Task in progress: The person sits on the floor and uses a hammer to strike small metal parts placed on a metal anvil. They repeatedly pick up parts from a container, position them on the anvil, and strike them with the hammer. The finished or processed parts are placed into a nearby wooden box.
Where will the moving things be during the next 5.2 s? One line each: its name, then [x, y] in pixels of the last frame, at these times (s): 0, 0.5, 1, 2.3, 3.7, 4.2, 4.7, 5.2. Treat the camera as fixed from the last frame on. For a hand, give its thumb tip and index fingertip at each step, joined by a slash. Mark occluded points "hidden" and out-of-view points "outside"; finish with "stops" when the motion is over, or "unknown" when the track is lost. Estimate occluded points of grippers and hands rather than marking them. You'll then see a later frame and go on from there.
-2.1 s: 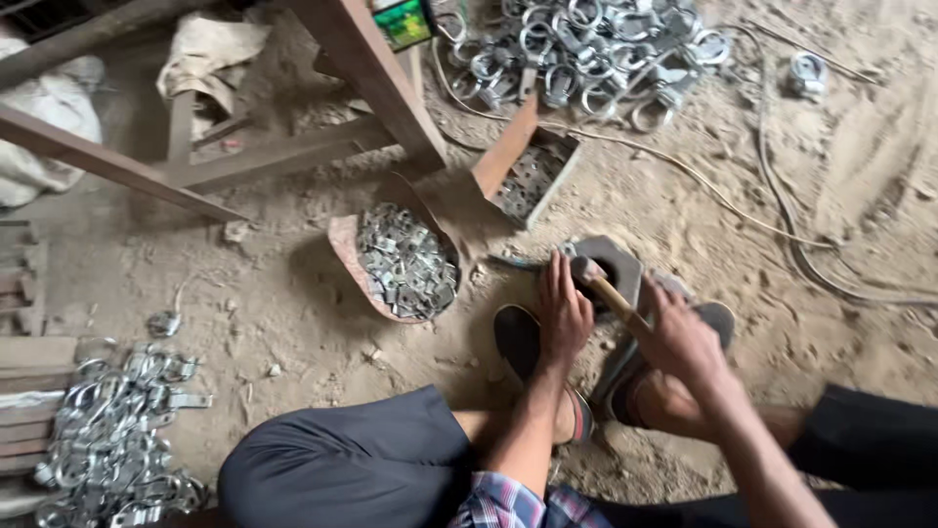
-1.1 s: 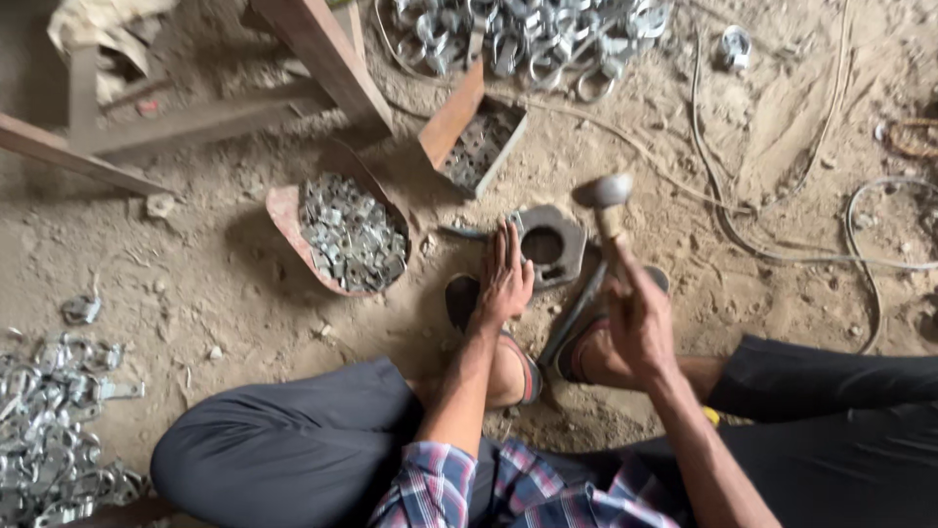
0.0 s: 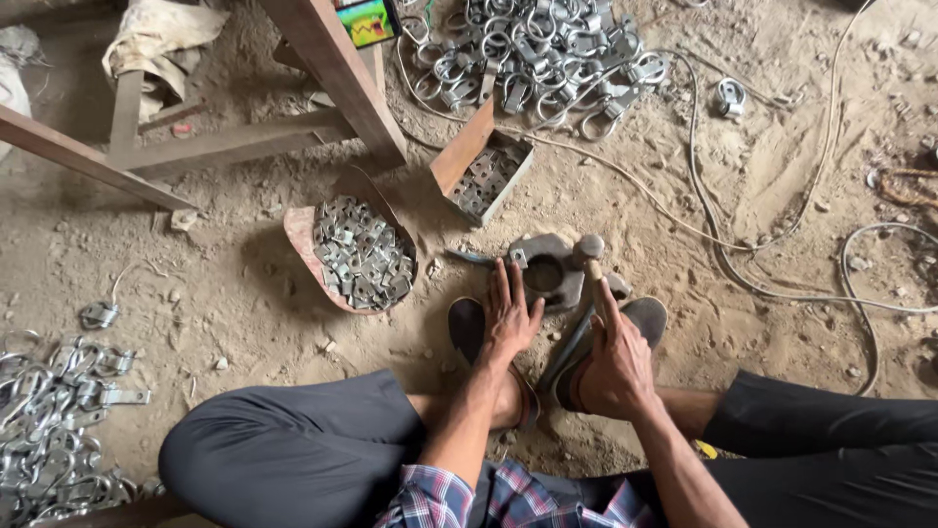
small metal bracket with hole: [517, 258] [516, 263] [514, 261] [524, 252] [534, 244] [534, 242] [531, 244] [526, 246]
left hand: [543, 301]/[512, 263] [549, 315]/[506, 264] [549, 317]/[506, 264] [531, 269]/[518, 239] [538, 262]/[528, 233] [540, 261]/[526, 231] [539, 262]/[520, 229] [551, 299]/[496, 260]

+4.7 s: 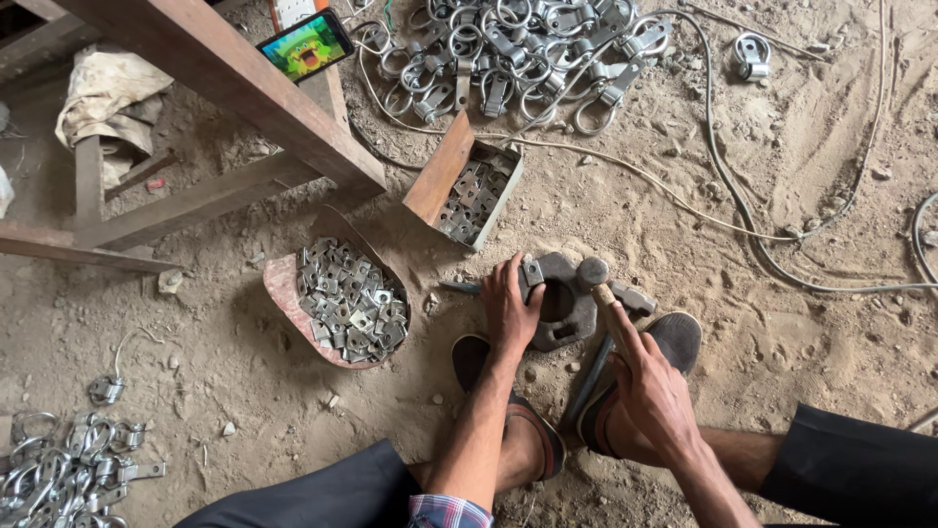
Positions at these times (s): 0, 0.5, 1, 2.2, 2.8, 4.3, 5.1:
wooden-handled hammer: [608, 308] [601, 308] [587, 294] [625, 324] [615, 320] [590, 317] [530, 292]
left hand: [544, 288]/[518, 253] [561, 330]/[495, 292] [567, 352]/[499, 294] [573, 356]/[504, 296] [540, 295]/[535, 260] [530, 304]/[475, 279] [558, 325]/[482, 294]
right hand: [614, 357]/[624, 308] [606, 358]/[612, 304] [593, 339]/[592, 292] [624, 370]/[623, 315] [616, 367]/[616, 313] [600, 359]/[594, 307] [540, 322]/[531, 279]

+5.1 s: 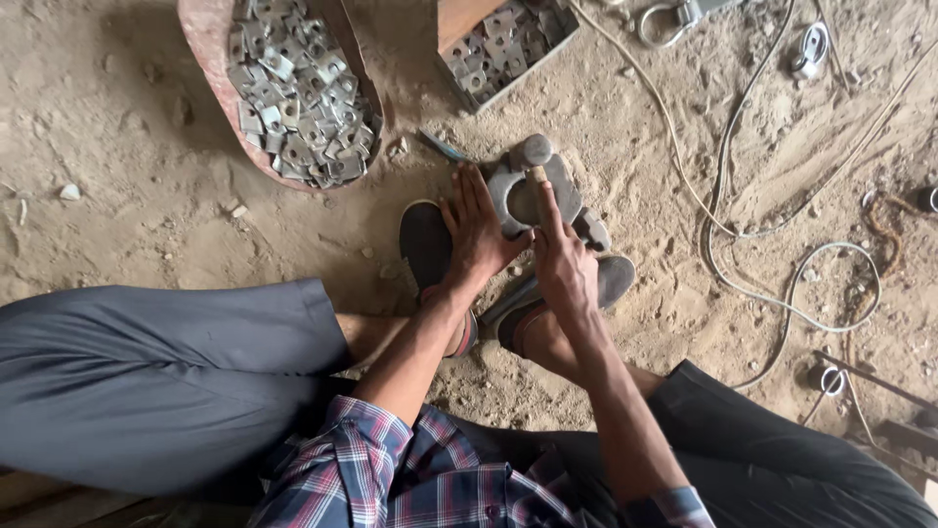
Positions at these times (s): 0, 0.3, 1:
wooden-handled hammer: [542, 191] [553, 190] [571, 261]
left hand: [532, 235]/[470, 169] [529, 232]/[470, 167] [507, 187]/[505, 146]
right hand: [534, 226]/[553, 177] [549, 229]/[566, 179] [567, 300]/[590, 249]

